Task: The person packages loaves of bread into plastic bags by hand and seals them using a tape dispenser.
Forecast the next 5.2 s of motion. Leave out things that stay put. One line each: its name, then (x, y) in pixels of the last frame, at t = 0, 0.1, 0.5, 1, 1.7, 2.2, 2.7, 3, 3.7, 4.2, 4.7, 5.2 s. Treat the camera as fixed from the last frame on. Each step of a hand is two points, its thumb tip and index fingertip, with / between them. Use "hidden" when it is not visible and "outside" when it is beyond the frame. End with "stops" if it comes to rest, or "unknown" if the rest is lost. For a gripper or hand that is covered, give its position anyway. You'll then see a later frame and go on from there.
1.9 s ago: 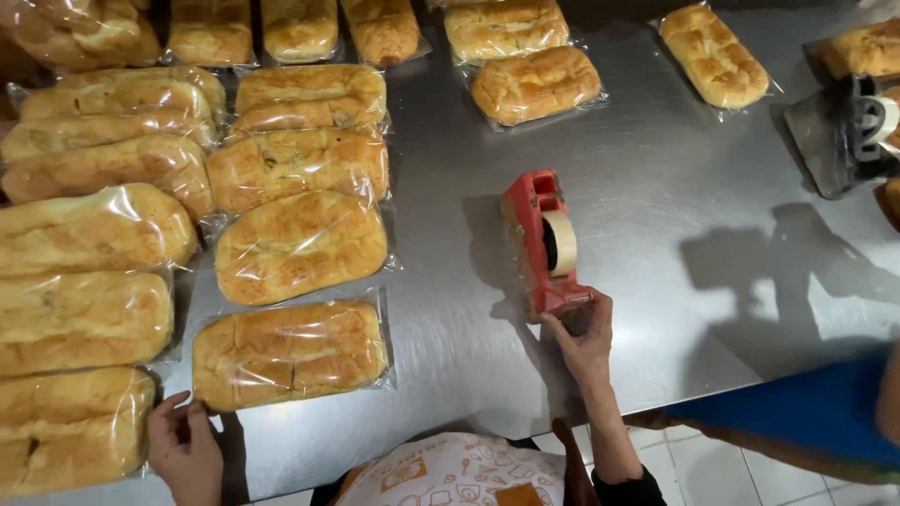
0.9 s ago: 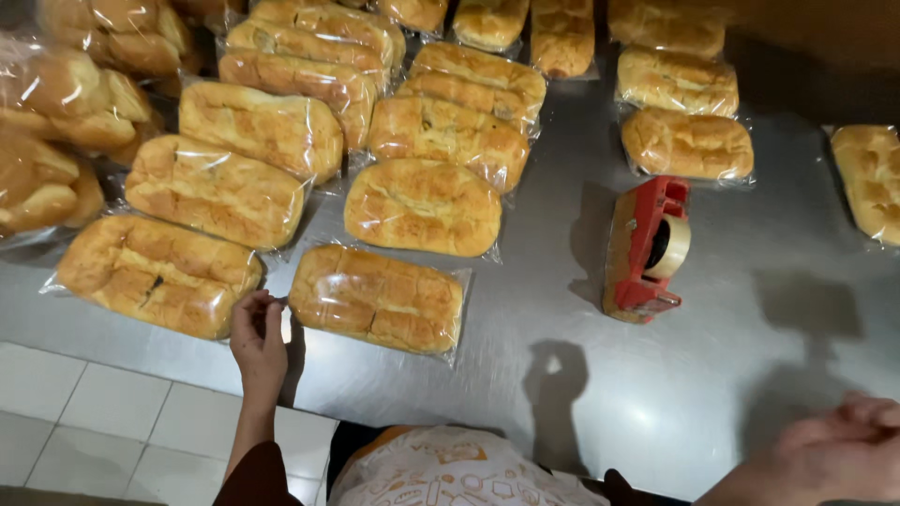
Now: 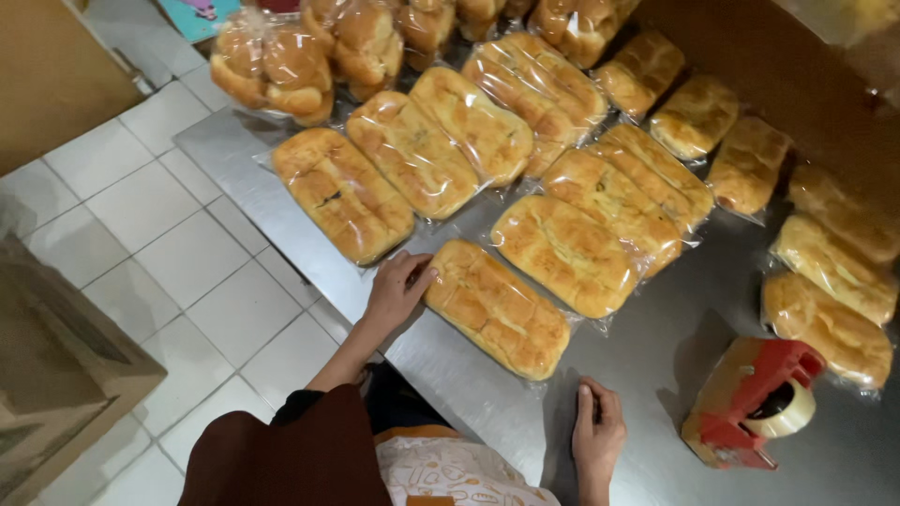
bagged plain flat loaf: (496, 306) (496, 306) (481, 307) (344, 206) (348, 238) (367, 215) (359, 242) (358, 263) (359, 269) (353, 274) (372, 270) (382, 239)
bagged plain flat loaf: (342, 194) (342, 194) (342, 194) (359, 196) (386, 200) (416, 174) (406, 208) (405, 237) (392, 247) (376, 251) (404, 235) (411, 204)
bagged plain flat loaf: (411, 155) (411, 155) (411, 155) (411, 155) (411, 155) (411, 134) (429, 180) (431, 218) (423, 224) (400, 230) (429, 214) (433, 179)
left hand: (439, 281)/(436, 268) (439, 278)/(440, 269) (426, 295)/(424, 246) (293, 161)/(292, 137) (314, 207)/(327, 172) (369, 138)/(369, 120) (328, 132)/(356, 131) (329, 150)/(371, 158) (302, 162)/(347, 157) (293, 195)/(336, 185) (324, 177)/(359, 167) (338, 159)/(361, 135)
right hand: (588, 399)/(585, 388) (584, 401)/(587, 386) (545, 351)/(551, 333) (383, 259)/(402, 251) (377, 258)/(412, 244) (439, 230)/(475, 222) (427, 276)/(483, 261) (435, 302)/(488, 293) (431, 323)/(475, 321) (385, 319)/(451, 302) (383, 307)/(465, 302) (403, 272)/(481, 258)

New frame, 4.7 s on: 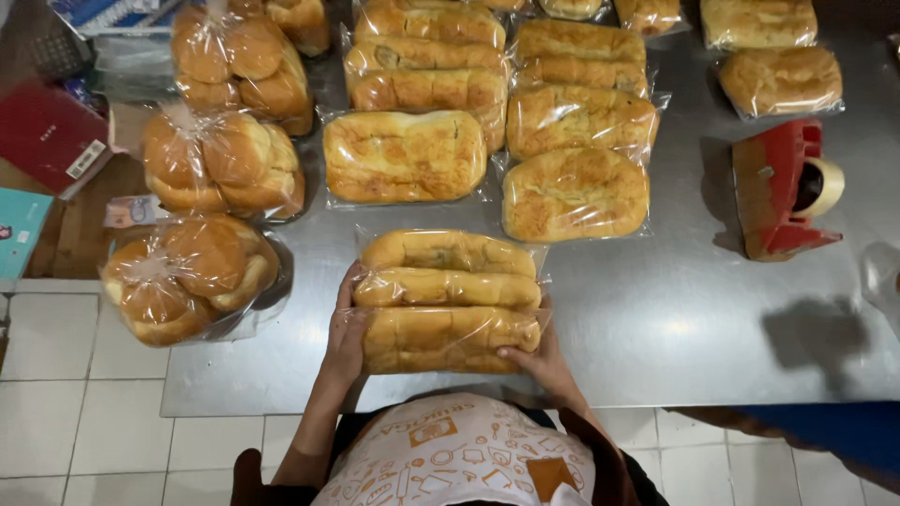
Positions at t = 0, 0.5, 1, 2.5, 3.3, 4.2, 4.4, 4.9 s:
bagged plain flat loaf: (450, 340) (441, 313) (424, 283) (386, 276) stops
bagged plain flat loaf: (447, 290) (434, 263) (408, 211) (400, 208) stops
bagged plain flat loaf: (449, 253) (430, 224) (405, 171) stops
bagged loaf with chocolate sprinkles: hidden (874, 150) (874, 150) outside (687, 341) outside outside outside
left hand: (367, 321)/(364, 272) (364, 297)/(349, 249) (391, 255)/(359, 207) (652, 329)/(644, 296) (611, 283)/(602, 278) (668, 263)/(690, 260) (711, 283)/(747, 310) (760, 305)/(753, 328)
right hand: (487, 361)/(535, 296) (483, 324)/(526, 256) (473, 264)/(498, 218) outside (750, 315)/(749, 296) outside unknown

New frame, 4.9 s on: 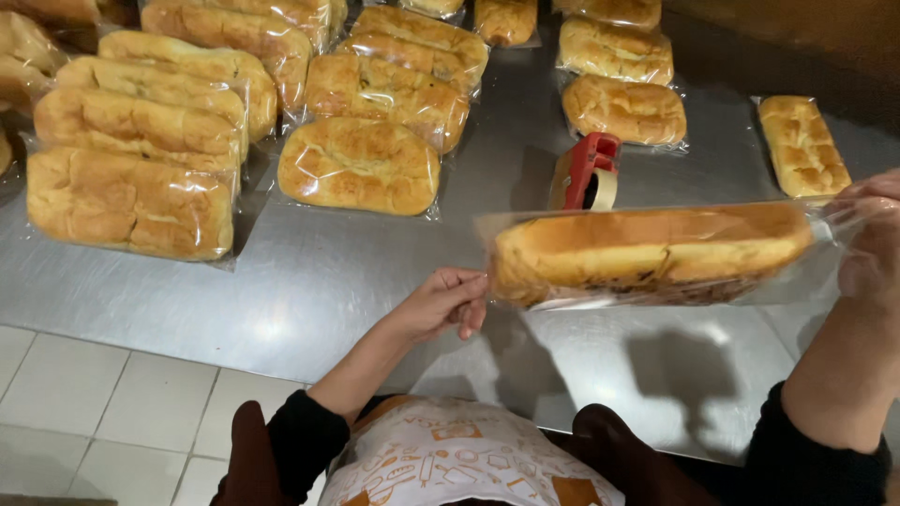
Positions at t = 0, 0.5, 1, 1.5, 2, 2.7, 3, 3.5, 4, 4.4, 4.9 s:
bagged loaf with chocolate sprinkles: (650, 256) (547, 319) (519, 304) (522, 315) (502, 283) (512, 276) (518, 267) (526, 264) (519, 265) (519, 267) (568, 263)
left hand: (487, 290)/(478, 315) (399, 296)/(421, 263) (420, 260)/(427, 257) (476, 324)/(495, 307) (409, 319)/(417, 316) (495, 379)/(513, 339) (494, 367)/(524, 328) (494, 363)/(525, 325) (501, 363)/(531, 319) (493, 351)/(507, 303) (554, 324)/(569, 257)
right hand: (868, 262)/(843, 214) (668, 317)/(667, 310) (571, 342)/(587, 300) (551, 343)/(563, 338) (558, 364)/(559, 359) (548, 374)/(541, 382) (582, 255)/(628, 241) (665, 244)/(669, 256) (578, 294)/(585, 280) (568, 316)/(603, 276) (628, 339)/(716, 314)

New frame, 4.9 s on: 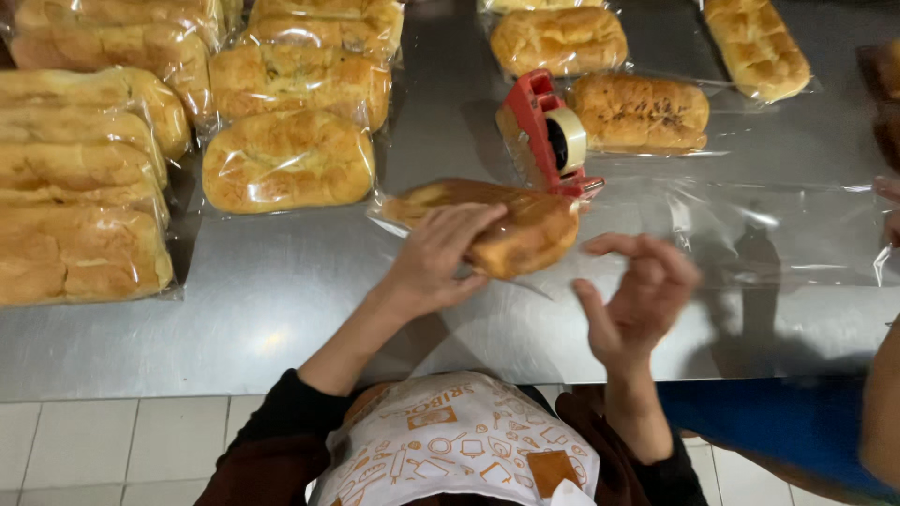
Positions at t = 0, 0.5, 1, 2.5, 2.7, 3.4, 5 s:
bagged loaf with chocolate sprinkles: (485, 225) (495, 238) (487, 181) (479, 227) (468, 239) (455, 241) hidden
left hand: (501, 288)/(501, 217) (449, 226)/(434, 202) (409, 162)/(385, 165) (432, 196)/(446, 206) (430, 270)/(439, 265) (388, 287)/(372, 271) unknown
right hand: (571, 290)/(651, 247) (598, 222)/(573, 214) (588, 186)/(602, 194) (567, 224)/(561, 233) (564, 277)/(556, 280) (485, 320)/(485, 325) outside

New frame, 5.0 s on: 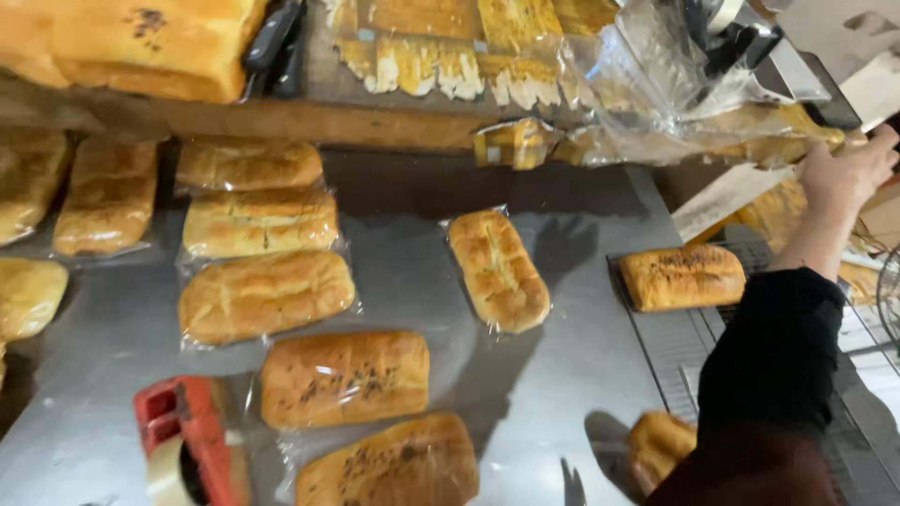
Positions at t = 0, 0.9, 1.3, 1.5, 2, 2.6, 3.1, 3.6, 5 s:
black smartphone: hidden (819, 174) (404, 404) outside outside outside outside outside outside
right hand: (817, 140)/(886, 127) (761, 226)/(880, 234) (396, 500)/(467, 487) outside outside outside outside outside outside

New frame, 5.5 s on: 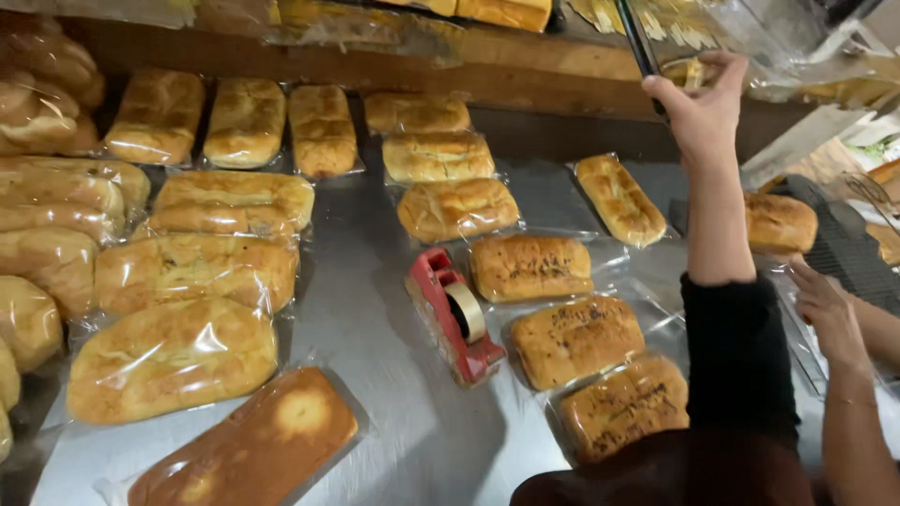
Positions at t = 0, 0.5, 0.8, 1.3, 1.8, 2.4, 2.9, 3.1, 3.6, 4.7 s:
bagged loaf with chocolate sprinkles: (282, 441) (325, 416) (350, 402) (364, 401) (361, 406) (369, 411) (380, 411) (382, 409) (382, 417) outside
right hand: (656, 93)/(703, 75) (558, 157)/(567, 142) (483, 352)/(491, 348) (510, 387)/(513, 394) outside (395, 491)/(399, 481) outside/(388, 498) outside/(359, 488) (407, 493)/(384, 466) (483, 460)/(481, 429)

